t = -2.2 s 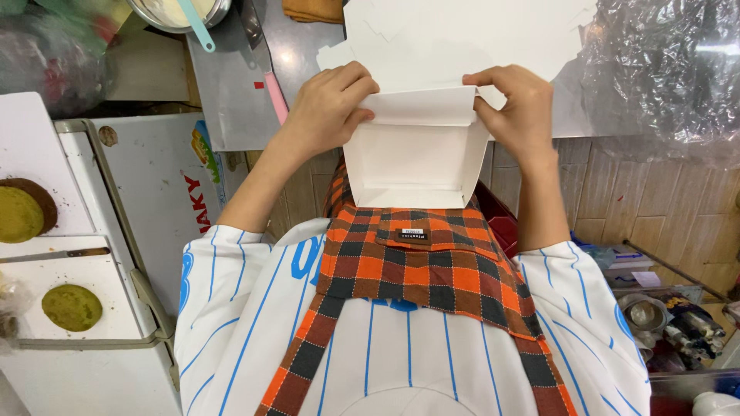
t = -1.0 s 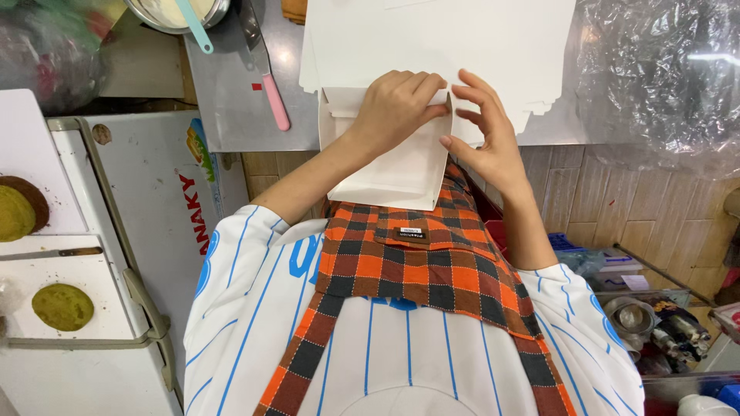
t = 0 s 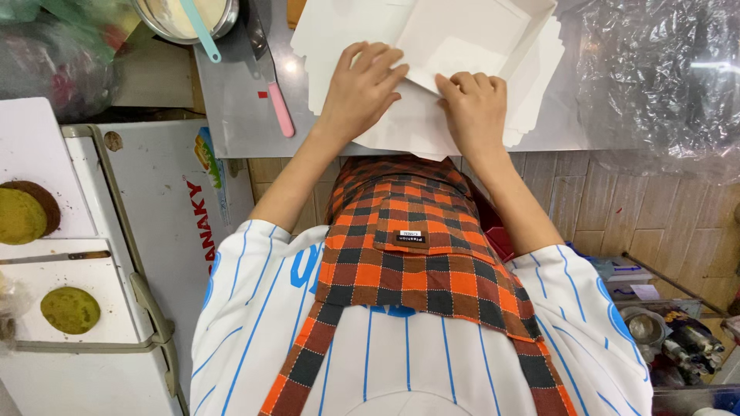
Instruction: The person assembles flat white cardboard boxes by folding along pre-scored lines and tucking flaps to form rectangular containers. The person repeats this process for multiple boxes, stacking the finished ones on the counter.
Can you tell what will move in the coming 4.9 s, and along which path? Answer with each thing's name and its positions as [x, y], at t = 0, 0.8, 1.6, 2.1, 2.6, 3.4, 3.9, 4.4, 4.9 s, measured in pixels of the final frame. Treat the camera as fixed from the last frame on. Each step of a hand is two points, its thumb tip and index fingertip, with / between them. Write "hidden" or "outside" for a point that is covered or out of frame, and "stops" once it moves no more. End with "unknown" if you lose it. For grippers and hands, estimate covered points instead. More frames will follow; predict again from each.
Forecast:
white cardboard box: [472, 40] [457, 39] [454, 34] [455, 33] [445, 40] outside hidden hidden hidden
stack of flat white cardboard blanks: [425, 64] [425, 70] [421, 66] [421, 66] [433, 64] [432, 50] [428, 49] [418, 52] [419, 48]
left hand: [396, 88]/[398, 56] [410, 82]/[411, 87] [390, 69]/[388, 71] [403, 98]/[403, 80] [434, 122]/[427, 112] [412, 90]/[397, 37] [408, 84]/[399, 34] [420, 100]/[415, 40] [433, 132]/[441, 113]
right hand: [440, 99]/[440, 78] [474, 90]/[478, 96] [477, 94]/[482, 89] [480, 95]/[493, 62] [514, 41]/[506, 22] outside unknown

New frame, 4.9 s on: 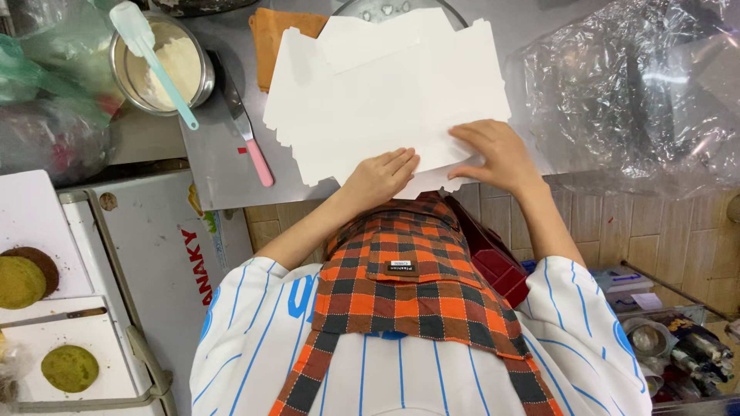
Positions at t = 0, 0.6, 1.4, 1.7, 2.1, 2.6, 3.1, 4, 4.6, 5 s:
white foldable cardboard box blank: [387, 98] [385, 90] [416, 87] [402, 80] [406, 68] [393, 69] [392, 98] [392, 80] [396, 98] [396, 90]
stack of flat white cardboard blanks: [385, 106] [381, 107] [410, 93] [402, 83] [406, 79] [392, 70] [378, 102] [382, 112] stops
round metal turntable: [393, 23] [388, 63] [383, 108] [392, 116] [393, 120] [399, 113] [408, 104] [414, 109] stops
left hand: [408, 177]/[413, 159] [390, 121]/[390, 80] [394, 122]/[385, 96] [386, 159]/[388, 115] [385, 111]/[390, 84] [385, 102]/[383, 77] [346, 189]/[370, 118] [376, 129]/[375, 77] [369, 149]/[371, 138] [380, 111]/[379, 74]
right hand: [452, 175]/[456, 133] [409, 118]/[411, 79] [396, 173]/[407, 132] [430, 157]/[426, 115] [430, 101]/[422, 83] [396, 136]/[393, 109] [433, 167]/[426, 134] [409, 138]/[421, 83] [410, 156]/[407, 140] [401, 119]/[404, 83]

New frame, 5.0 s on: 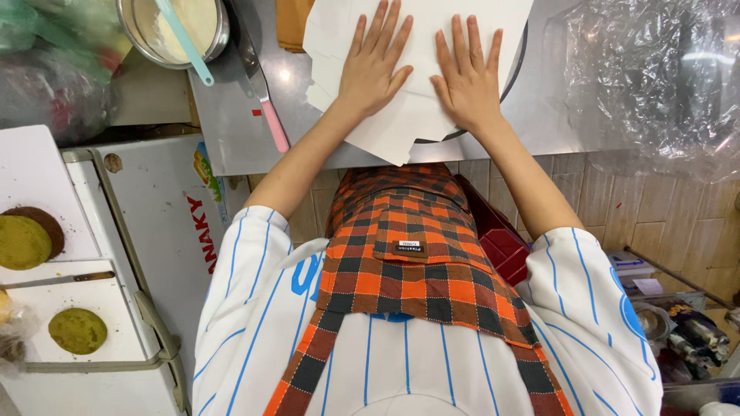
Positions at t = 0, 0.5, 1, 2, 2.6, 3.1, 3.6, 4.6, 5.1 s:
white foldable cardboard box blank: [428, 40] [467, 33] [446, 39] [447, 47] [439, 45] [445, 50] [432, 46] stops
stack of flat white cardboard blanks: [414, 64] [455, 39] [443, 75] [437, 94] [444, 93] [444, 82] [444, 82] [444, 82] [455, 52]
round metal turntable: [445, 64] [425, 75] [410, 45] hidden hidden [408, 46] [408, 46] [408, 46] [410, 59]
right hand: [430, 75]/[438, 33] [372, 97]/[397, 41] [438, 54]/[429, 32] [500, 76]/[494, 30] [459, 69]/[487, 31] [435, 83]/[448, 32] [430, 102]/[430, 85] [417, 76]/[426, 21] [440, 128]/[442, 106]

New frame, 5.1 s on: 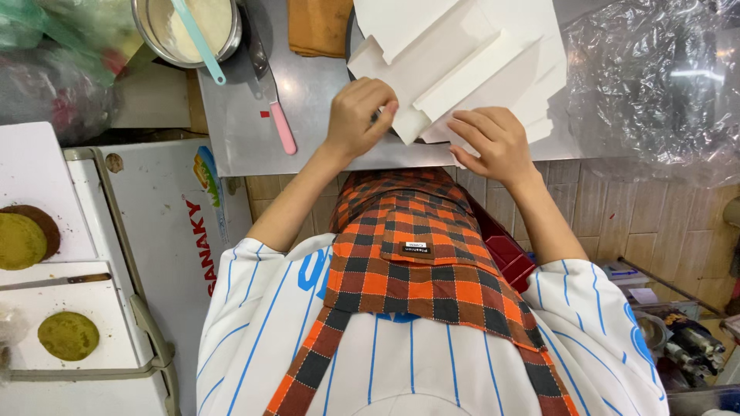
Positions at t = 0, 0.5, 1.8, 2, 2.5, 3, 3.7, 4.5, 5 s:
white foldable cardboard box blank: [445, 58] [438, 63] [447, 75] [437, 66] [468, 39] [482, 44] [464, 39] [540, 40] [528, 57]
stack of flat white cardboard blanks: [468, 69] [456, 57] [475, 60] stops
left hand: [393, 101]/[390, 100] [380, 56]/[380, 13] [369, 80]/[350, 75] [367, 79]/[351, 73] [388, 66]/[372, 49] unknown
right hand: [452, 141]/[454, 120] [458, 96]/[495, 56] [495, 111]/[534, 78] [474, 140]/[495, 131] [433, 106]/[447, 84] [447, 83]/[475, 68] [440, 107]/[463, 75] [510, 77]/[523, 41] [460, 106]/[455, 75]

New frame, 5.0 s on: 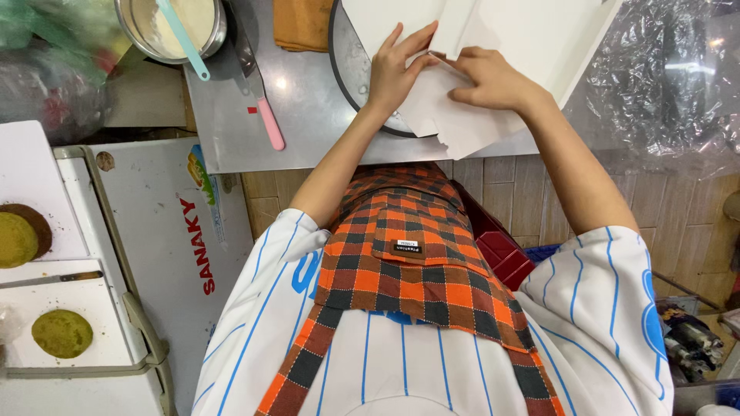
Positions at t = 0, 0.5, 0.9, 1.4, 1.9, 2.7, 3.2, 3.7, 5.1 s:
white foldable cardboard box blank: [520, 46] [484, 93] [466, 106] [473, 100] [454, 107] [455, 120] [449, 123] [443, 116] [436, 124]
left hand: [437, 58]/[436, 21] [417, 60]/[422, 44] [414, 63]/[412, 38] [417, 62]/[415, 45] [417, 59]/[415, 35] [414, 83]/[423, 25] [424, 88]/[420, 45] [417, 68]/[428, 41] [423, 66]/[435, 39]
right hand: [453, 98]/[447, 66] [442, 89]/[424, 70] [430, 95]/[418, 71] [523, 33]/[545, 4] [514, 28]/[526, 31] [557, 44]/[531, 55] [552, 24]/[525, 55] [506, 54]/[488, 44] [493, 66]/[491, 48]

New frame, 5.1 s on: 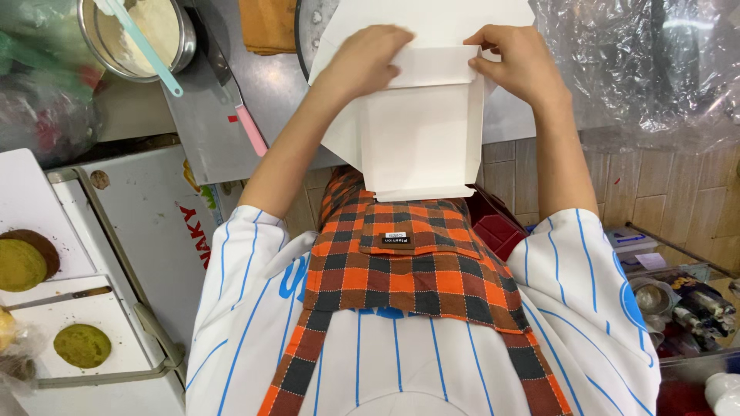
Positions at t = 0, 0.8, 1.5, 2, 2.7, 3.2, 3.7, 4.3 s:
white foldable cardboard box blank: [421, 124] [423, 127] [426, 124] [427, 115] [414, 122] [408, 125] [394, 82] [412, 75]
left hand: [401, 66]/[411, 37] [444, 73]/[446, 65] [395, 79]/[388, 69] [391, 55]/[402, 47] [374, 49]/[376, 42] [364, 49]/[375, 54] [339, 53]/[351, 39] [368, 138]/[340, 115]
right hand: [473, 59]/[470, 41] [473, 68]/[466, 46] [453, 68]/[470, 50] [453, 68]/[452, 44] [457, 67]/[462, 52] [468, 60]/[475, 59] [488, 46]/[502, 17] [430, 155]/[471, 101]

